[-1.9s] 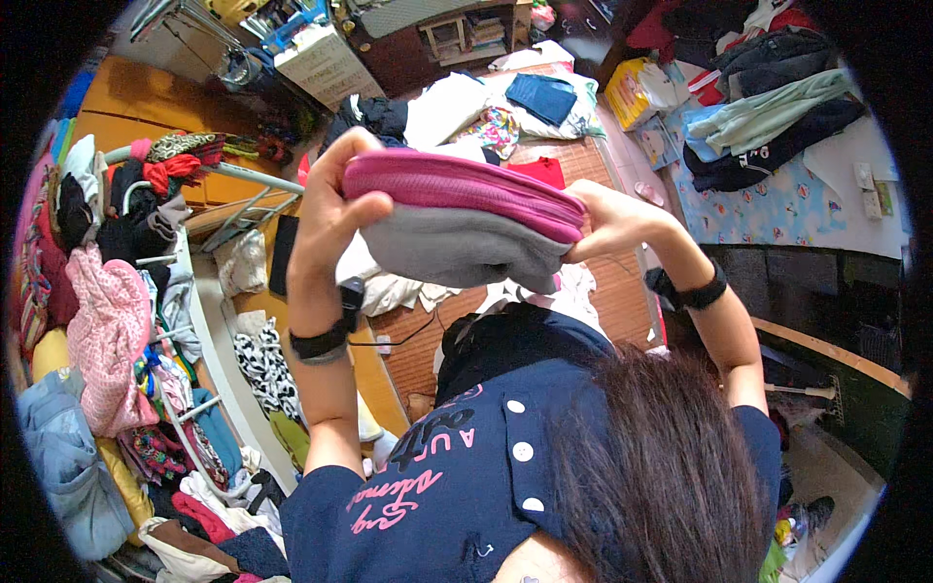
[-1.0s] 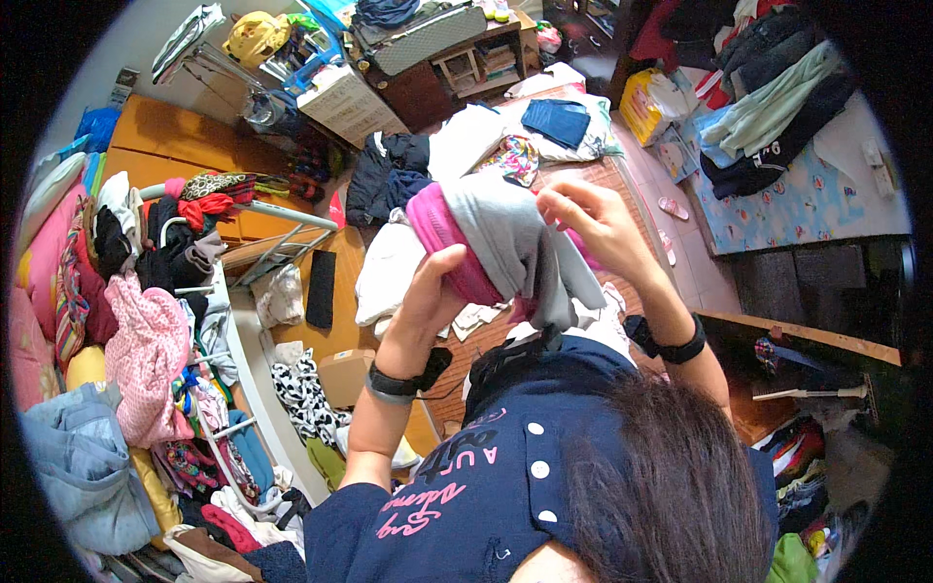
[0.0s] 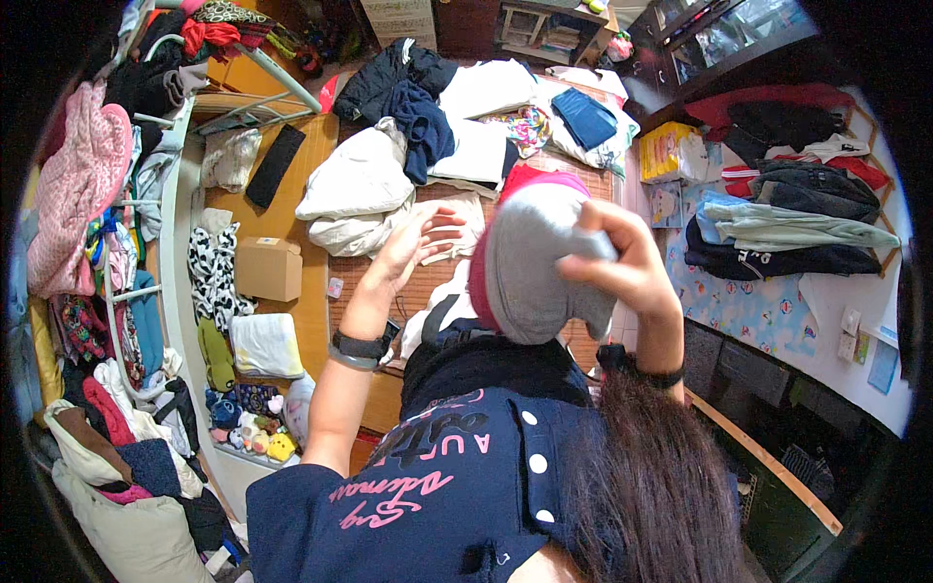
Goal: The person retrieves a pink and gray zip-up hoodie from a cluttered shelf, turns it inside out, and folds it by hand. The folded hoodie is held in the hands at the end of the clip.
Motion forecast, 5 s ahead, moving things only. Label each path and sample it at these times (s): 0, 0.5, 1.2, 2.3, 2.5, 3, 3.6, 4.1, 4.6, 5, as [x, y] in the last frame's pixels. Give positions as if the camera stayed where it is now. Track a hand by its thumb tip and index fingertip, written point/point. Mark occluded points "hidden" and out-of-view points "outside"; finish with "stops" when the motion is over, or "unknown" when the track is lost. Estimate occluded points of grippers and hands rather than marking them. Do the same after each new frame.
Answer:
pink and gray zip-up hoodie: [536, 259] [530, 232] [517, 228] [542, 272] [529, 260] [542, 252] [537, 248] [535, 238] [563, 119] [567, 65]
left hand: [431, 203]/[453, 213] [520, 214]/[517, 212] [517, 199]/[515, 178] [385, 190]/[411, 197] [395, 198]/[414, 202] [491, 211]/[504, 232] [552, 250]/[552, 219] [528, 275]/[522, 229] [566, 106]/[596, 93] [470, 3]/[490, 0]
right hand: [564, 250]/[589, 243] [556, 223]/[576, 216] [541, 233]/[565, 230] [585, 215]/[598, 215] [576, 255]/[587, 255] [580, 247]/[590, 239] [577, 255]/[585, 249] [587, 222]/[586, 215] [567, 230]/[622, 166] [633, 92]/[647, 55]

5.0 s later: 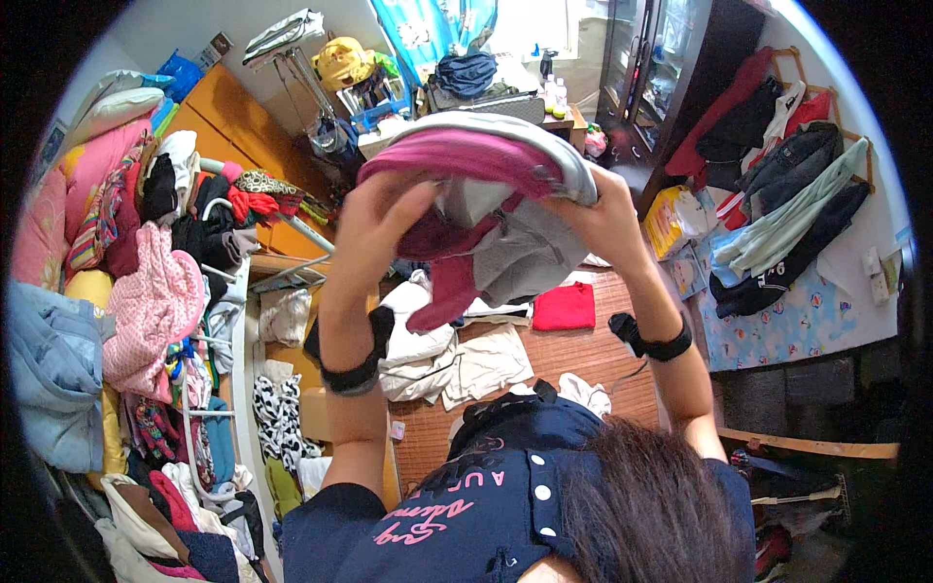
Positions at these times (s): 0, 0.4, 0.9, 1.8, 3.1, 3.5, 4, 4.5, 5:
pink and gray zip-up hoodie: [488, 204] [528, 201] [542, 222] [486, 119] [519, 229] [535, 224] [588, 451] [487, 467] [535, 469]
left hand: [413, 189]/[430, 176] [494, 285]/[491, 257] [470, 201]/[479, 183] [300, 97]/[307, 70] [388, 149]/[384, 138] [381, 207]/[387, 180] [467, 525]/[497, 518] [405, 476]/[425, 444] [415, 463]/[411, 460]
right hand: [540, 200]/[542, 165] [493, 109]/[503, 80] [620, 153]/[604, 136] [638, 38]/[631, 1] [658, 131]/[645, 112] [755, 178]/[739, 157] [583, 362]/[550, 355] [626, 529]/[502, 525] [606, 524]/[465, 522]

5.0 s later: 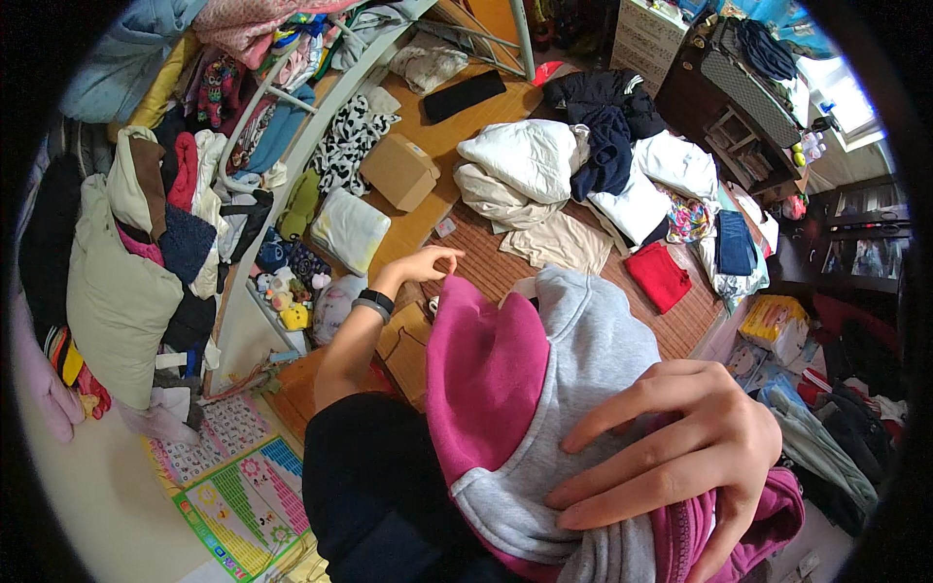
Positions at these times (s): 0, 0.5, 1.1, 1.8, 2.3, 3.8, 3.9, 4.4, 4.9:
pink and gray zip-up hoodie: [569, 408] [577, 410] [562, 394] [528, 383] [528, 385] [632, 276] [640, 273] [650, 189] [640, 128]
left hand: [448, 279]/[447, 272] [479, 294]/[495, 294] [282, 226]/[292, 218] [220, 237]/[228, 231] [203, 235]/[210, 231] [656, 199]/[649, 197] [684, 198]/[671, 195] [733, 156]/[709, 137] unknown
right hand: outside/[593, 518] outside/[592, 515] outside/[578, 537] outside/[597, 553] outside/[616, 571] [710, 366]/[689, 373] [722, 346]/[708, 350] [862, 394]/[850, 382] [758, 218]/[747, 227]

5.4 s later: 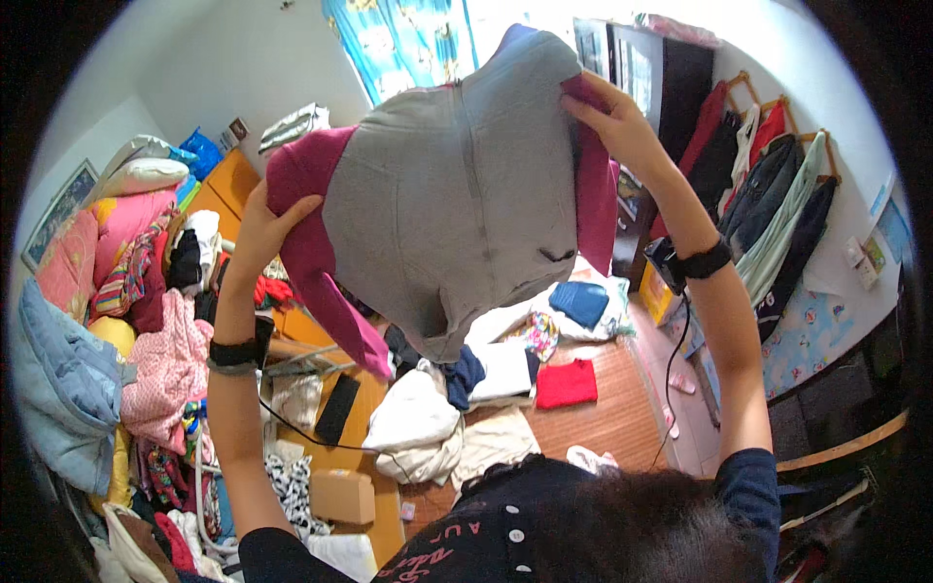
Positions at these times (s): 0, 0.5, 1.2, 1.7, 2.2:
pink and gray zip-up hoodie: [459, 211] [495, 217] [563, 373] [567, 395] [567, 395]
left hand: [314, 197]/[306, 178] [328, 152]/[334, 146] [450, 300]/[453, 295] [364, 551]/[369, 553] [364, 492]/[368, 491]
right hand: [566, 105]/[561, 74] [637, 168]/[624, 100] [669, 331]/[659, 319] outside [680, 375]/[676, 372]

